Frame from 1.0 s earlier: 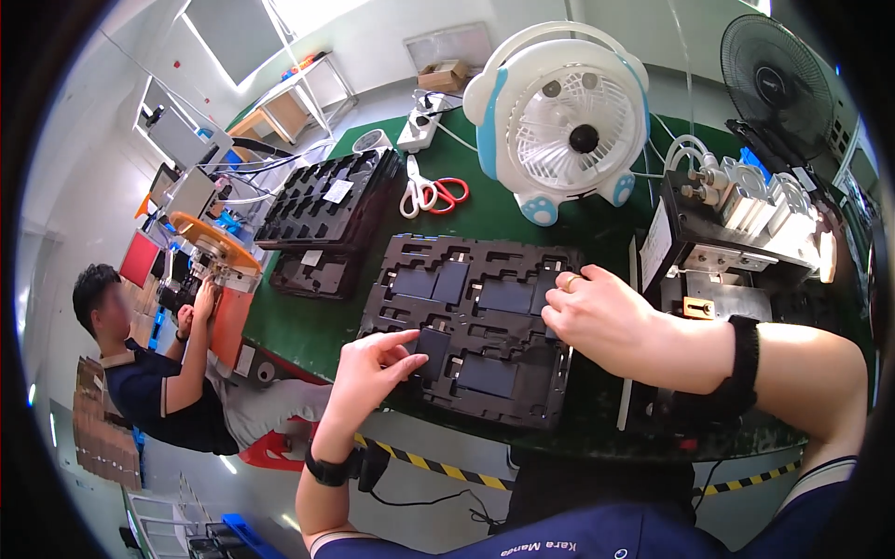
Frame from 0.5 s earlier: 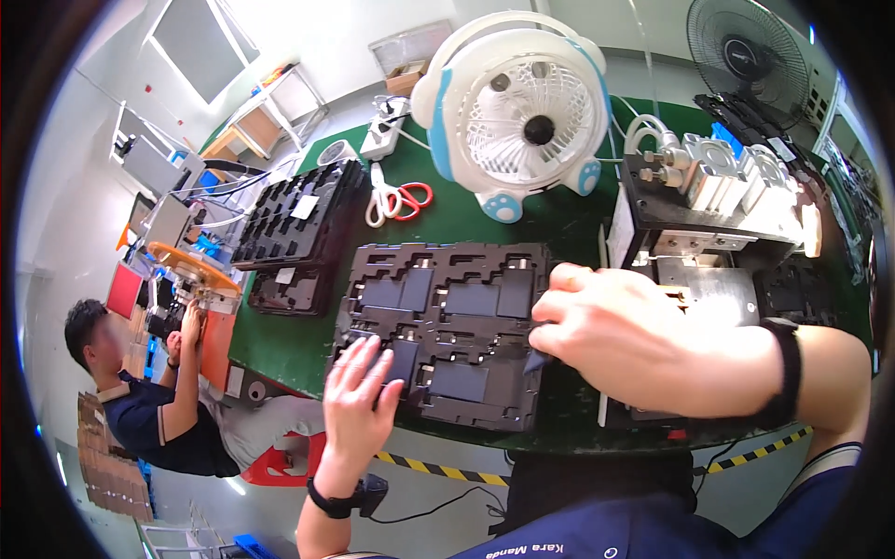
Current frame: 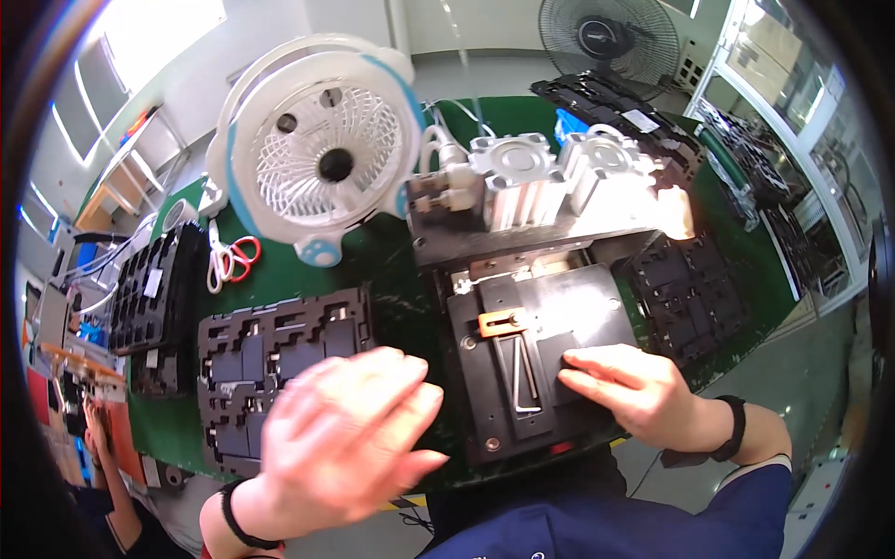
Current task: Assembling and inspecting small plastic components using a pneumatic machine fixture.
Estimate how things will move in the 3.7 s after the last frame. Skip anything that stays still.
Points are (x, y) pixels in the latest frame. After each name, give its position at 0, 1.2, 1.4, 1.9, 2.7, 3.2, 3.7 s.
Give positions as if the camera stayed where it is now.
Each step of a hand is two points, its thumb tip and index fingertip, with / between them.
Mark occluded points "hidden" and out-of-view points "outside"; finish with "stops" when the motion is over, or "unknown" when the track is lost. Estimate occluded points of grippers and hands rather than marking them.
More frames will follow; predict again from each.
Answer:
flat black rectangular component: (557, 366) (562, 359) (559, 363) (548, 316) (555, 311) (555, 346) (429, 381)
left hand: (441, 463)/(417, 396) (552, 481)/(559, 399) (556, 483)/(561, 395) (544, 438)/(545, 344) (546, 418)/(548, 333) (543, 360)/(535, 362) (407, 393)/(406, 379)
right hand: (596, 390)/(569, 375) (579, 369)/(584, 325) (581, 429)/(585, 386) (564, 347)/(569, 307) (566, 349)/(577, 310) (576, 346)/(549, 304) (583, 363)/(563, 293)

